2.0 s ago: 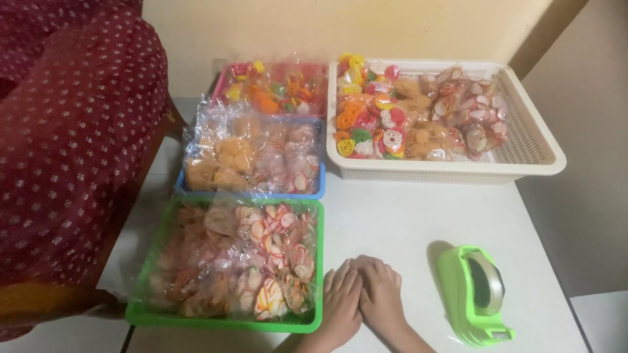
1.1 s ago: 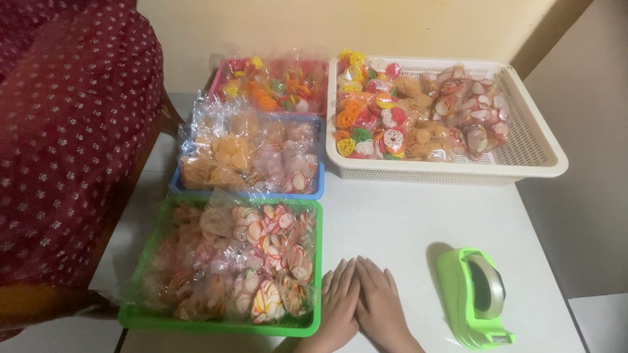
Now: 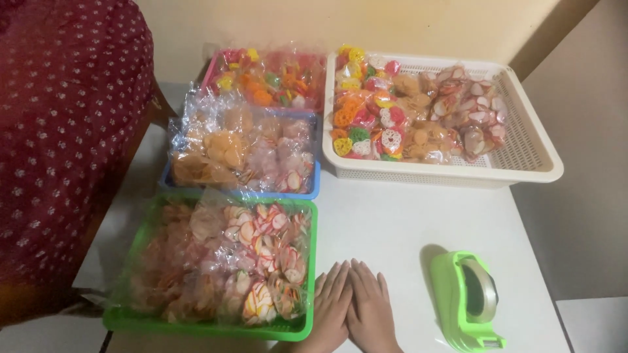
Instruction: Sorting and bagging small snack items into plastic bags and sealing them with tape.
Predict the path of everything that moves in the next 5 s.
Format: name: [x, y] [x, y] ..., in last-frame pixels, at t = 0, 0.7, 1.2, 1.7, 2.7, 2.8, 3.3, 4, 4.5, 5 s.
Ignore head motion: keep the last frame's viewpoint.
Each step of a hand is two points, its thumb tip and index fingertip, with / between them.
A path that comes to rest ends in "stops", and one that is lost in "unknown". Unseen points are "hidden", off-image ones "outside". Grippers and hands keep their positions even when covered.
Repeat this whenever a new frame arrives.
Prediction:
small clear bag of red-edged white crackers: hidden hidden hidden hidden hidden hidden [215, 237] [359, 250] [365, 275] [367, 277]
left hand: [348, 310]/[351, 277] [361, 266]/[356, 239] [361, 269]/[355, 240] [360, 272]/[357, 243] [372, 288]/[378, 253] [386, 308]/[393, 276] [211, 229]/[203, 219] [364, 279]/[340, 253] [372, 289]/[366, 259] [365, 287]/[363, 263]
right hand: [347, 297]/[347, 267] [356, 264]/[362, 238] [361, 263]/[363, 236] [360, 267]/[360, 242] [360, 266]/[360, 235] [373, 263]/[371, 235] [219, 263]/[226, 231] [378, 241]/[370, 230] [380, 278]/[368, 265] [462, 327]/[526, 326]

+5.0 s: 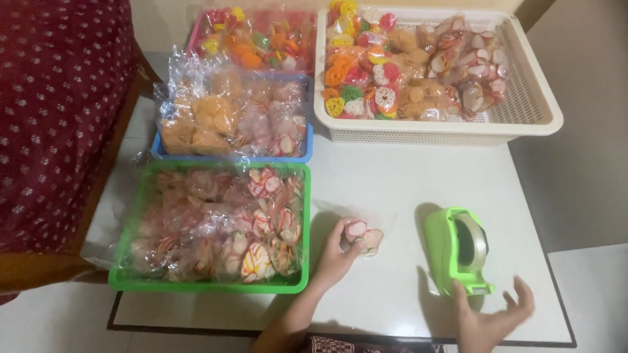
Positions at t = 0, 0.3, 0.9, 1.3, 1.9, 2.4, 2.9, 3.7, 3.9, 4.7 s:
green tape dispenser: [458, 251] [460, 250] [504, 219] stops
small clear bag of red-edged white crackers: [363, 236] [367, 237] [370, 238] [369, 238] [370, 222] [366, 227] [377, 222] [370, 222] [373, 217] [368, 218]
left hand: [362, 245]/[360, 222] [364, 246]/[363, 224] [368, 248]/[368, 224] [366, 240]/[368, 222] [382, 236]/[359, 197] [385, 229]/[374, 203] [379, 229]/[375, 220] [376, 224]/[375, 203] [361, 215]/[368, 210] [370, 219]/[365, 209]
right hand: [457, 280]/[521, 278] [443, 280]/[484, 266] [490, 245]/[526, 234] [508, 253]/[535, 252] [377, 214]/[377, 214] [365, 218]/[363, 221] [376, 217]/[376, 207] [374, 214]/[371, 211] [377, 211]/[383, 184] [388, 203]/[387, 204]

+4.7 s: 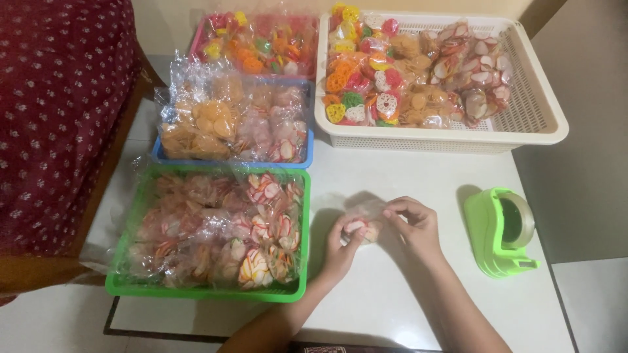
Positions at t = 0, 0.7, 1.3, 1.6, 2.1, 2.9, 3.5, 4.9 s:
small clear bag of red-edged white crackers: [363, 227] [377, 242] [381, 244] [379, 244] [358, 227] [366, 209] [378, 192] [376, 196]
left hand: [366, 228]/[360, 218] [381, 241]/[376, 233] [377, 237]/[378, 227] [370, 237]/[376, 231] [349, 224]/[356, 222] [368, 205]/[364, 197] [385, 185]/[381, 178] [380, 198]/[378, 188]
right hand: [384, 213]/[382, 214] [409, 214]/[410, 207] [405, 227]/[400, 225] [409, 224]/[405, 224] [402, 209]/[399, 208] [374, 209]/[375, 211] [387, 191]/[389, 190] [504, 220]/[559, 184]

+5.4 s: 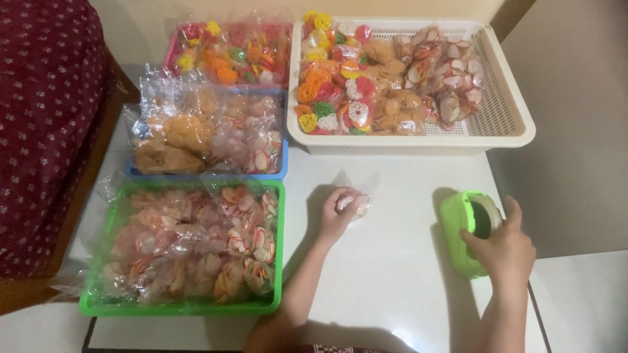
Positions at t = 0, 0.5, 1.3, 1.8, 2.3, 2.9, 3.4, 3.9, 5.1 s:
green tape dispenser: [471, 231] [445, 197] [445, 191] stops
small clear bag of red-edged white crackers: [355, 204] [354, 204] [354, 206] [359, 204] [364, 209] [360, 202] [367, 214] [365, 211] [368, 205]
left hand: [356, 206]/[355, 194] [357, 205]/[357, 195] [352, 199]/[357, 189] [358, 201]/[359, 190] [355, 200]/[362, 194] [353, 198]/[362, 196] [366, 207]/[368, 199] [365, 204]/[366, 193] [360, 202]/[367, 204]
right hand: [464, 237]/[514, 200] [441, 200]/[483, 164] [371, 205]/[374, 179] [374, 193]/[371, 178] [389, 183]/[388, 180] [394, 177]/[394, 170] [383, 197]/[382, 193] [382, 196]/[379, 195] [381, 193]/[375, 192]

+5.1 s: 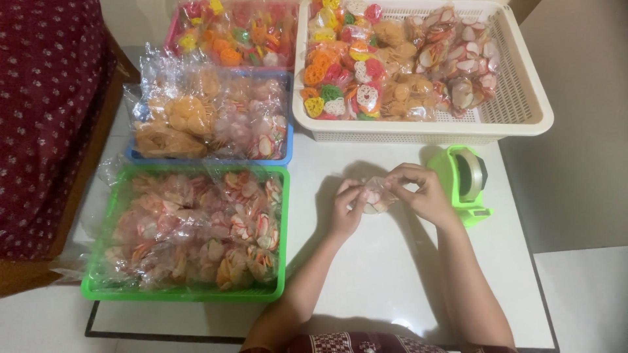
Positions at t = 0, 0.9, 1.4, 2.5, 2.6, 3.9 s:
small clear bag of red-edged white crackers: [375, 196] [376, 200] [368, 193] [366, 191] [367, 192] [358, 209]
left hand: [366, 193]/[373, 195] [370, 196]/[377, 182] [357, 189]/[365, 177] [355, 185]/[361, 173] [353, 188]/[360, 174] [356, 182]/[356, 181]
right hand: [388, 185]/[383, 183] [407, 179]/[403, 177] [419, 161]/[419, 153] [380, 185]/[378, 190] [382, 183]/[380, 189] [361, 197]/[362, 189]

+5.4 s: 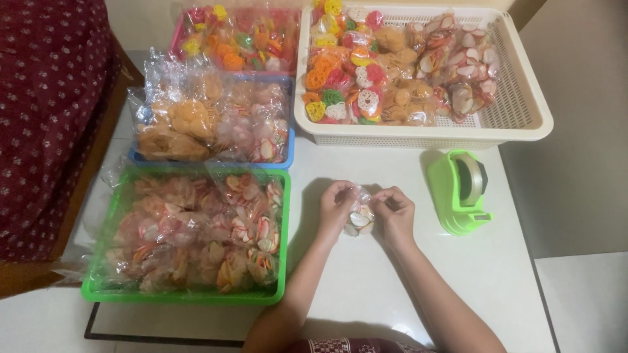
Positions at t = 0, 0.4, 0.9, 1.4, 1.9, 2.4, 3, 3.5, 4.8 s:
small clear bag of red-edged white crackers: [360, 213] [359, 209] [363, 210] [361, 209] [365, 210] [363, 211] [361, 212] [362, 216] [379, 218]
left hand: [357, 193]/[356, 187] [357, 190]/[355, 185] [362, 194]/[360, 189] [361, 192]/[355, 182] [364, 194]/[362, 187] [358, 194]/[362, 190] [363, 203]/[366, 183] [363, 205]/[371, 197] [385, 234]/[384, 217]
right hand: [369, 202]/[369, 201] [371, 199]/[370, 201] [368, 194]/[365, 190] [368, 197]/[364, 189] [373, 193]/[370, 191] [377, 197]/[370, 194] [371, 198]/[369, 197] [371, 208]/[369, 206] [424, 223]/[418, 216]

